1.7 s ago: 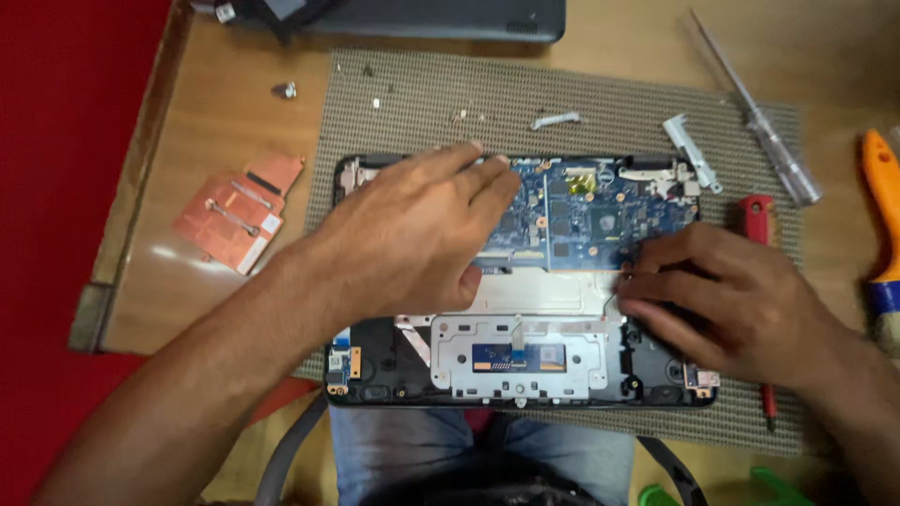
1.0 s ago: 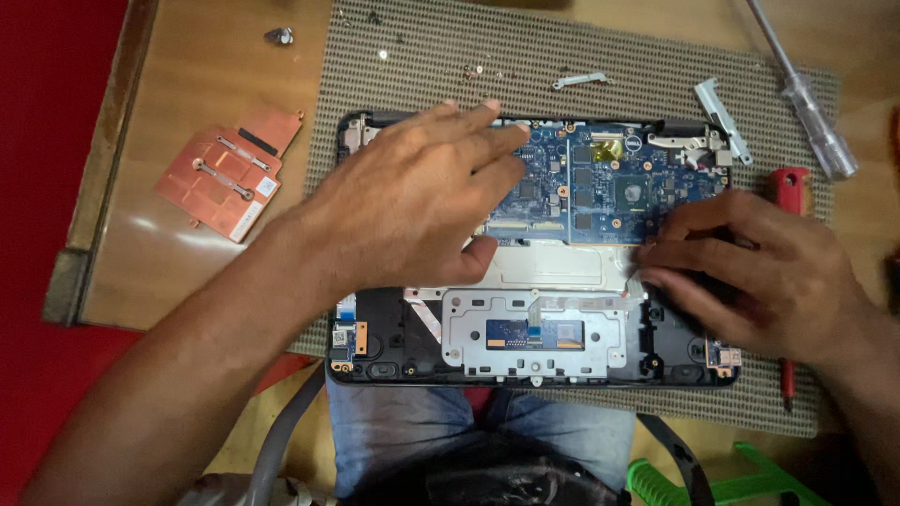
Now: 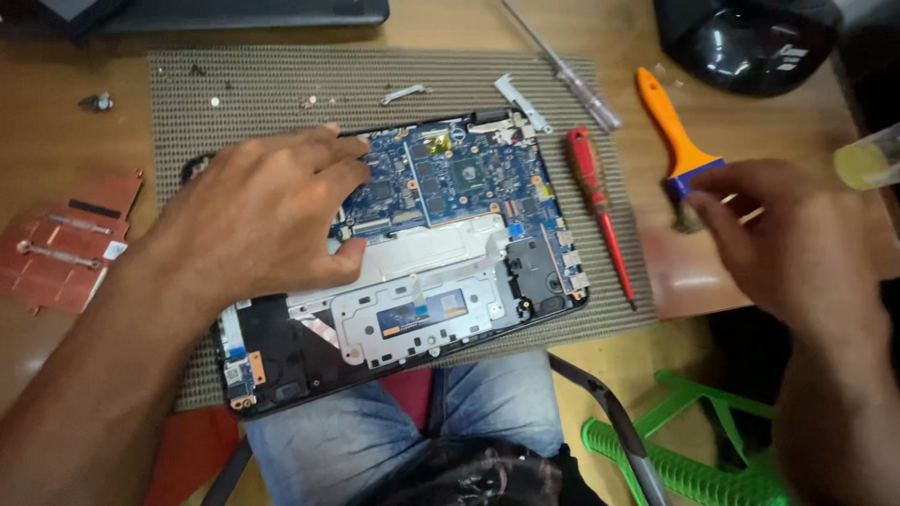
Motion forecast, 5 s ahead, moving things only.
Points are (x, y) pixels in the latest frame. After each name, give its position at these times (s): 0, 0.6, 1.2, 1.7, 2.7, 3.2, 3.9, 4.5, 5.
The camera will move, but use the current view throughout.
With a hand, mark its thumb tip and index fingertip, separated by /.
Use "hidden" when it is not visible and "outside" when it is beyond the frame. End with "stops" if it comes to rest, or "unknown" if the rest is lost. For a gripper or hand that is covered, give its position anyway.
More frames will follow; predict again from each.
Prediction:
clear-handled tester screwdriver: (561, 67) (556, 67) (535, 255) (520, 254) (505, 237) (504, 234) stops
left hand: (353, 247)/(361, 172) (349, 249)/(356, 178) (362, 246)/(340, 192) (360, 242)/(341, 190) (359, 247)/(349, 192) (359, 247)/(350, 192) (357, 242)/(351, 192) (360, 245)/(351, 191) (361, 244)/(356, 186)
right hand: (689, 201)/(692, 191) (567, 91)/(575, 70) (565, 264)/(550, 230) (550, 263)/(534, 233) (530, 243)/(516, 217) (528, 240)/(515, 216) (536, 236)/(523, 215) (532, 229)/(518, 209) (532, 230)/(515, 213)

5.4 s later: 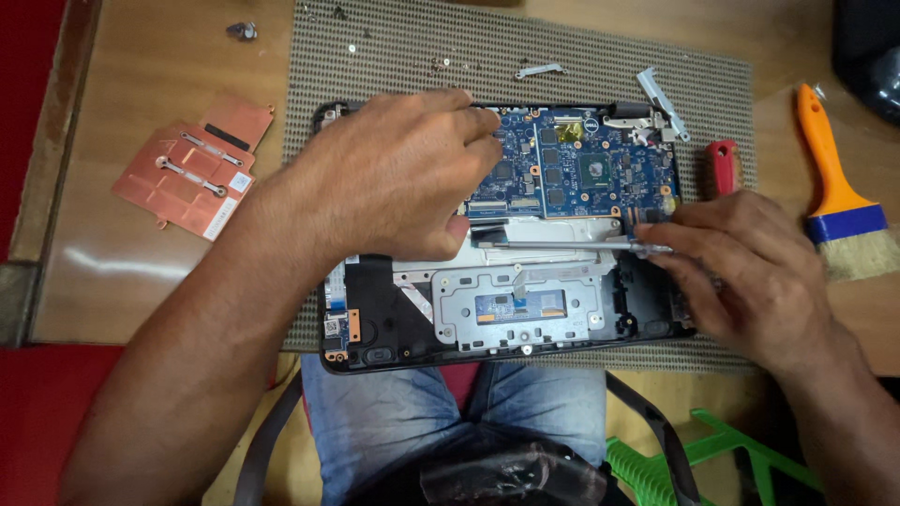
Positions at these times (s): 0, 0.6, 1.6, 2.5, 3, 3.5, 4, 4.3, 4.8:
clear-handled tester screwdriver: (633, 247) (781, 161) (730, 118) (728, 97) (721, 102) stops
left hand: (464, 220)/(469, 166) (485, 215)/(491, 123) (510, 103)/(506, 110) (520, 262)/(503, 128) (514, 239)/(503, 109) (515, 235)/(512, 110) (513, 229)/(511, 127) (511, 230)/(514, 124) (513, 225)/(520, 116)
right hand: (661, 252)/(646, 231) (797, 168)/(797, 152) (754, 120)/(744, 102) (739, 110)/(734, 87) (721, 121)/(726, 93) stops

